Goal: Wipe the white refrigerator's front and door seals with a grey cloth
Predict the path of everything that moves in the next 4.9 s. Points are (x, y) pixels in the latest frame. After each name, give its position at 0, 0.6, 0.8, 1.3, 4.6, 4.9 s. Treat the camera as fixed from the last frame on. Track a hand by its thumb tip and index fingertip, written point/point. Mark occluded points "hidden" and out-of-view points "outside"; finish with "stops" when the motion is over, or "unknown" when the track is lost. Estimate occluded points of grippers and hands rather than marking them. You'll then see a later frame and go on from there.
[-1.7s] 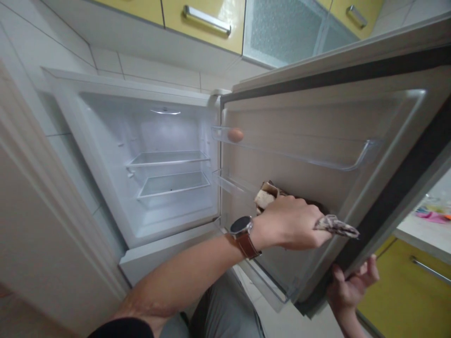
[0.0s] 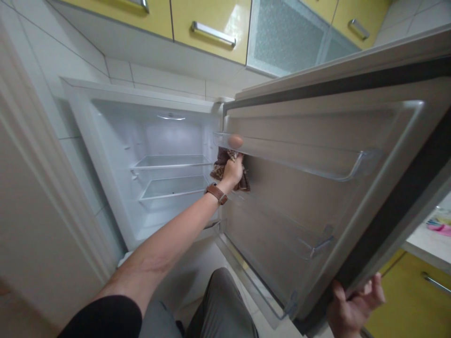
grey-brown patterned cloth: (230, 169) (319, 203) (317, 213) (241, 180) (423, 159) (367, 242)
left hand: (245, 153)/(247, 163) (333, 202)/(326, 213) (299, 219)/(324, 214) (237, 184)/(242, 183) (258, 260)/(260, 263) (258, 260)/(260, 262)
right hand: (331, 280)/(372, 274) (333, 280)/(373, 273) (333, 280)/(373, 273) (331, 280)/(372, 273) (378, 189)/(379, 186) (338, 255)/(341, 243)

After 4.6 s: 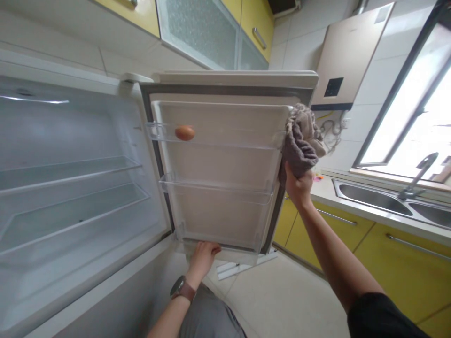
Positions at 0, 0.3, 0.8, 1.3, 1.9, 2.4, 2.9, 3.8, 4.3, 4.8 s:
grey-brown patterned cloth: (303, 139) (286, 200) (294, 171) (309, 80) (288, 195) (270, 253) (250, 233) (197, 182) (263, 172) (359, 168)
right hand: (286, 162)/(287, 160) (273, 216)/(273, 207) (278, 186)/(279, 177) (309, 91)/(304, 82) (278, 201)/(278, 193) (264, 262)/(260, 251) unknown

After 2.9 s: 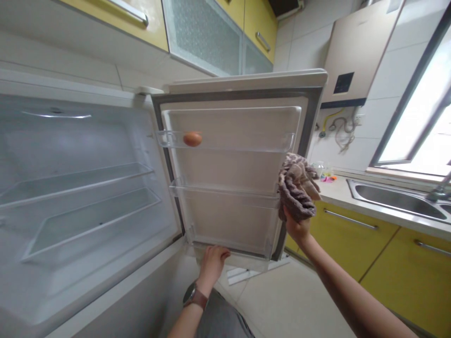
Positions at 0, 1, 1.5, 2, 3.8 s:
grey-brown patterned cloth: (260, 238) (206, 186) (271, 175) (377, 168) (262, 302)
left hand: (228, 254)/(231, 255) (230, 252)/(233, 254) (226, 254)/(230, 255) (228, 255)/(231, 256) (216, 253)/(242, 260)

